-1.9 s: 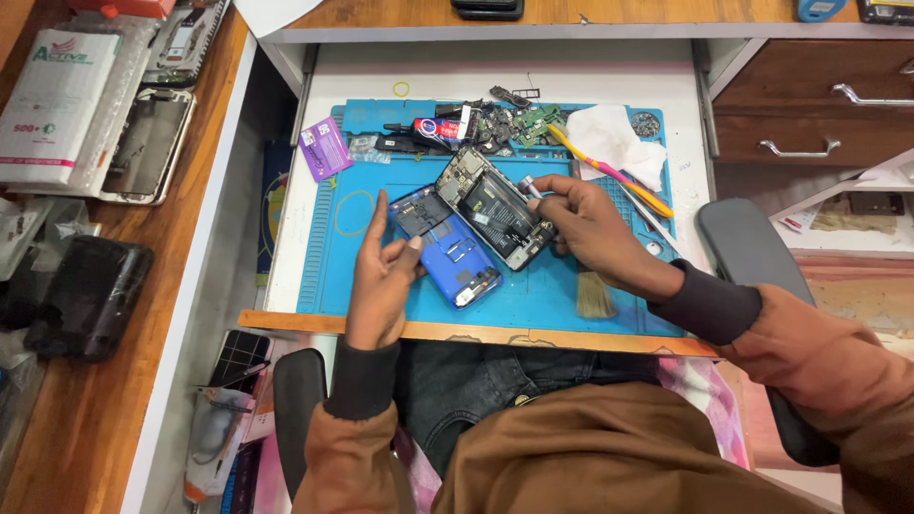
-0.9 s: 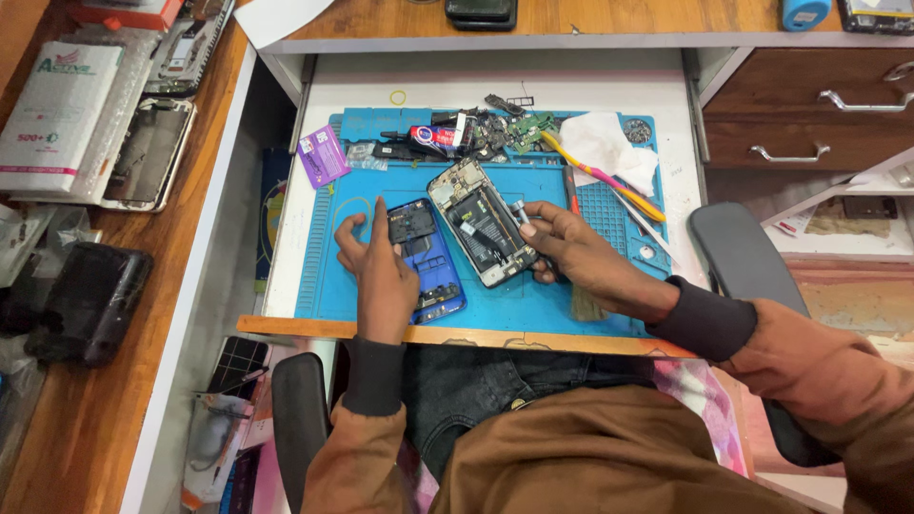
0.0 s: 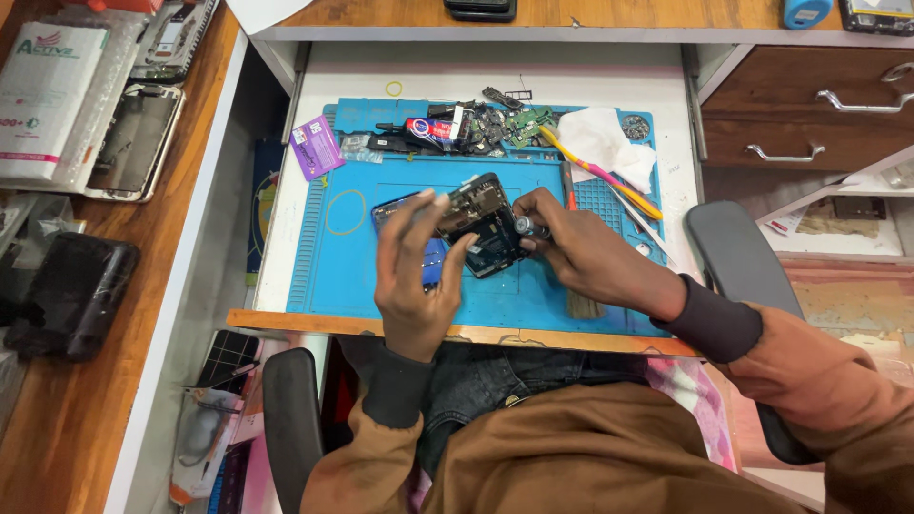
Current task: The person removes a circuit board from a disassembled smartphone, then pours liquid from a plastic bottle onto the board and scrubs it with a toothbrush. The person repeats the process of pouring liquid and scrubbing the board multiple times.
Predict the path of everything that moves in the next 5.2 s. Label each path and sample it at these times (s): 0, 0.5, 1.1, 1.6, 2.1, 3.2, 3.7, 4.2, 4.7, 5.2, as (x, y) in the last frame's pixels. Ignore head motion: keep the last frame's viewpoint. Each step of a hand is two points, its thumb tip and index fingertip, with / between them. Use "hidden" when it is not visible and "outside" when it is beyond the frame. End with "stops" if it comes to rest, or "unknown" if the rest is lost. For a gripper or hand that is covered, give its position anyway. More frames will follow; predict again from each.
opened smartphone body with battery: (483, 228) (481, 230) (480, 235) (480, 236) (477, 239) (459, 241) stops
phone circuit board: (468, 201) (460, 204) (454, 205) (456, 208) (452, 210) hidden hidden hidden hidden hidden
silver precision screwdriver: (530, 227) (525, 236) (521, 242) (522, 241) (520, 245) (514, 254) (511, 257) (511, 253) (511, 251) (507, 257)
left hand: (472, 238)/(442, 200) (466, 228)/(450, 204) (455, 223)/(443, 208) (469, 227)/(462, 222) (461, 227)/(454, 210) (422, 216)/(412, 209) (415, 215)/(403, 207) (415, 219)/(403, 206) (412, 225)/(394, 208) (414, 226)/(393, 206)
right hand: (526, 246)/(520, 210) (524, 252)/(516, 217) (520, 259)/(511, 224) (525, 259)/(513, 221) (524, 262)/(509, 222) (516, 270)/(492, 231) (514, 272)/(488, 233) (513, 268)/(489, 233) (505, 267)/(486, 234) (514, 271)/(479, 216)

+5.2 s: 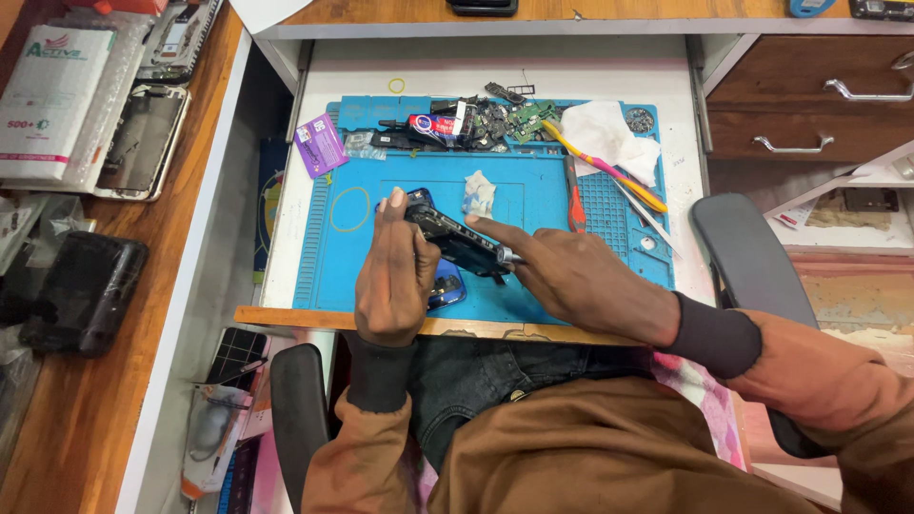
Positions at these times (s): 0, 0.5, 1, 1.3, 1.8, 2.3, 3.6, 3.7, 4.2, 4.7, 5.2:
opened smartphone body with battery: (460, 241) (458, 240) (457, 238) (474, 241) (481, 236) (488, 247) (496, 249) (497, 248) (498, 234) (501, 222) (504, 224)
phone circuit board: hidden hidden hidden hidden hidden hidden hidden (466, 223) (464, 212) (481, 182) (486, 181)
silver precision screwdriver: (510, 256) (506, 260) (509, 262) (528, 168) (511, 187) (529, 193) (535, 194) (536, 183) (540, 162) (543, 201) (557, 224)
phone display panel: hidden hidden hidden (475, 206) (472, 195) (499, 204) (514, 208) (514, 208) (514, 208) hidden hidden
left hand: (416, 225)/(395, 205) (416, 220)/(403, 212) (405, 213)/(386, 187) (417, 212)/(402, 185) (423, 204)/(408, 182) (436, 219)/(427, 203) (467, 225)/(445, 199) (481, 225)/(437, 198) (506, 224)/(460, 190) (519, 191)/(479, 153) (520, 199)/(486, 149)
right hand: (517, 269)/(482, 214) (519, 271)/(477, 215) (511, 274)/(473, 219) (515, 201)/(499, 165) (495, 226)/(511, 187) (512, 232)/(530, 189) (542, 199)/(563, 189) (549, 189)/(565, 175) (560, 158)/(568, 149) (542, 187)/(542, 168) (507, 189)/(502, 141)

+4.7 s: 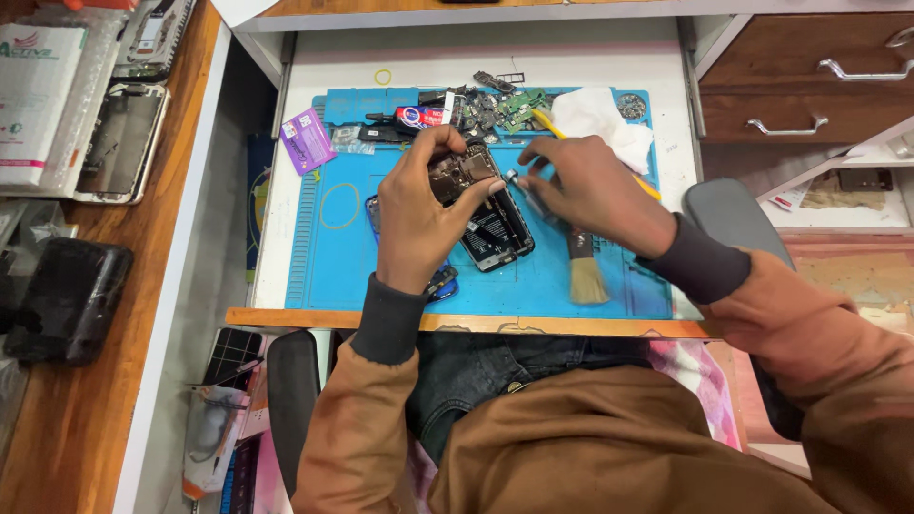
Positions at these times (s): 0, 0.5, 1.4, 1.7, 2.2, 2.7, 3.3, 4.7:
phone circuit board: (461, 173) (466, 172) (472, 170) (466, 176) (479, 200) (479, 204) (484, 169) (499, 154)
silver precision screwdriver: (526, 191) (540, 212) stops
left hand: (500, 181)/(458, 144) (501, 190)/(465, 139) (499, 199)/(473, 136) (491, 198)/(463, 138) (478, 212)/(453, 132) (472, 211)/(457, 139) (483, 214)/(459, 141) (505, 188)/(497, 175)
right hand: (524, 177)/(524, 158) (487, 180)/(480, 131) (495, 170)/(494, 136) (500, 178)/(496, 164) (524, 195)/(521, 191) (519, 217)/(510, 205) (512, 187)/(515, 171) (531, 154)/(523, 143)

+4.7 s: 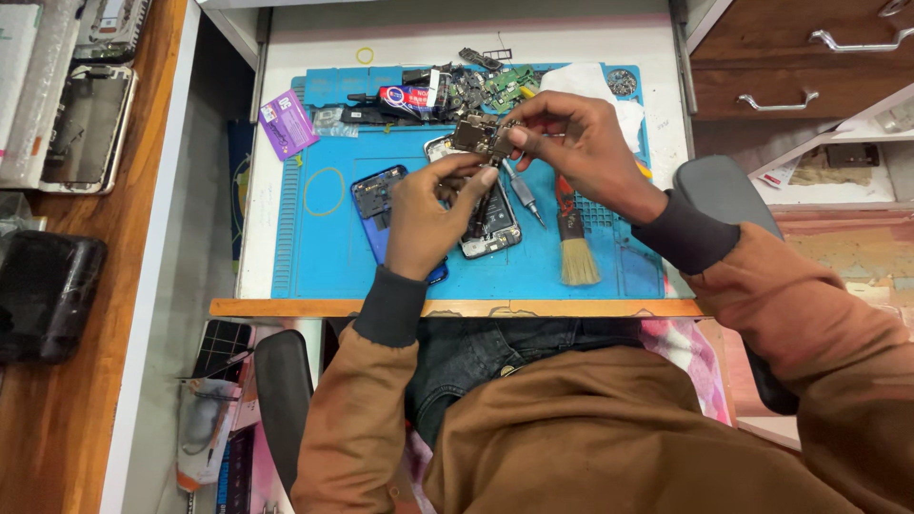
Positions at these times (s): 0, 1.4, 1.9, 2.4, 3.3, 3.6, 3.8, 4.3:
phone circuit board: (483, 138) (473, 140) (473, 133) (446, 157) (462, 169) (468, 182) (467, 183) (473, 188)
left hand: (490, 174)/(481, 161) (499, 173)/(485, 170) (489, 171)/(484, 168) (458, 164)/(451, 157) (473, 187)/(448, 135) (481, 198)/(458, 145) (478, 201)/(458, 153) (491, 210)/(466, 158)
right hand: (515, 138)/(507, 127) (509, 146)/(497, 133) (509, 141)/(498, 128) (490, 178)/(475, 182) (498, 166)/(483, 161) (506, 160)/(479, 170) (504, 160)/(474, 173) (502, 167)/(466, 179)

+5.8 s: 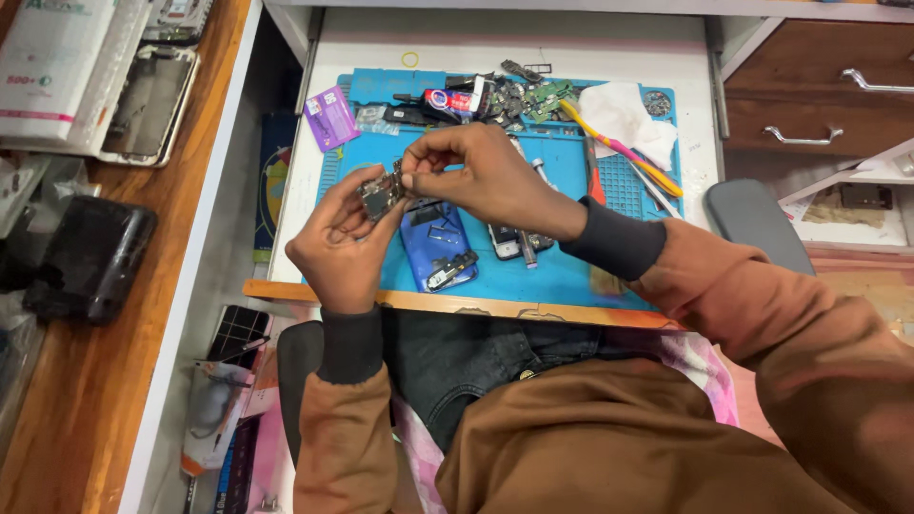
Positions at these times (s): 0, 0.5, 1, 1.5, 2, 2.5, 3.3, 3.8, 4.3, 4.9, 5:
phone circuit board: (383, 193) (380, 196) (353, 189) (415, 205) (421, 216) (395, 198) (418, 202) (468, 219) stops
left hand: (406, 201)/(375, 165) (401, 210)/(365, 169) (379, 209)/(326, 151) (433, 227)/(402, 170) (444, 225)/(414, 180) (413, 207)/(374, 165) (438, 224)/(396, 165) (484, 243)/(450, 181) (488, 247)/(455, 183) stops
right hand: (407, 181)/(411, 180) (408, 175)/(409, 188) (440, 239)/(428, 226) (436, 188)/(426, 160) (432, 207)/(437, 186) (440, 211)/(445, 192) (462, 168)/(441, 180) (505, 205)/(483, 204) (510, 205)/(484, 210) stops

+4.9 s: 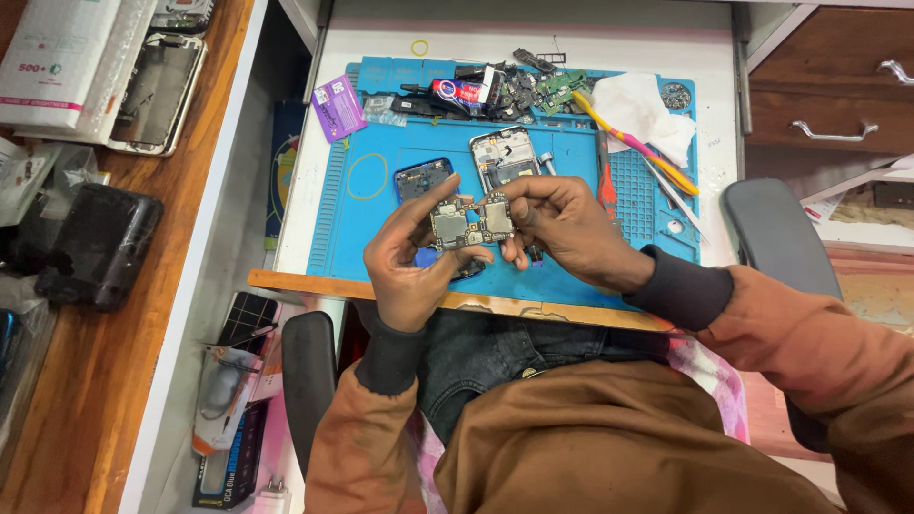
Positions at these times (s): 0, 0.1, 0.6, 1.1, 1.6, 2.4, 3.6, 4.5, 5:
phone circuit board: (471, 221) (470, 220) (478, 220) (503, 221) (510, 222) (490, 229) (414, 207) (405, 220) (410, 230)
yellow and pink toothbrush: (634, 143) (634, 143) (634, 143) (634, 143) (634, 143) (634, 143) (608, 142) hidden hidden
left hand: (489, 247)/(453, 180) (488, 245)/(455, 179) (497, 244)/(471, 180) (378, 202)/(378, 191) (394, 209)/(398, 189) (500, 259)/(462, 192) (403, 214)/(409, 170) (401, 250)/(402, 175) (392, 253)/(416, 183)
right hand: (517, 204)/(491, 207) (510, 203)/(487, 206) (492, 240)/(464, 193) (560, 178)/(454, 205) (564, 182)/(456, 199) (549, 216)/(459, 160) (627, 159)/(636, 154) unknown

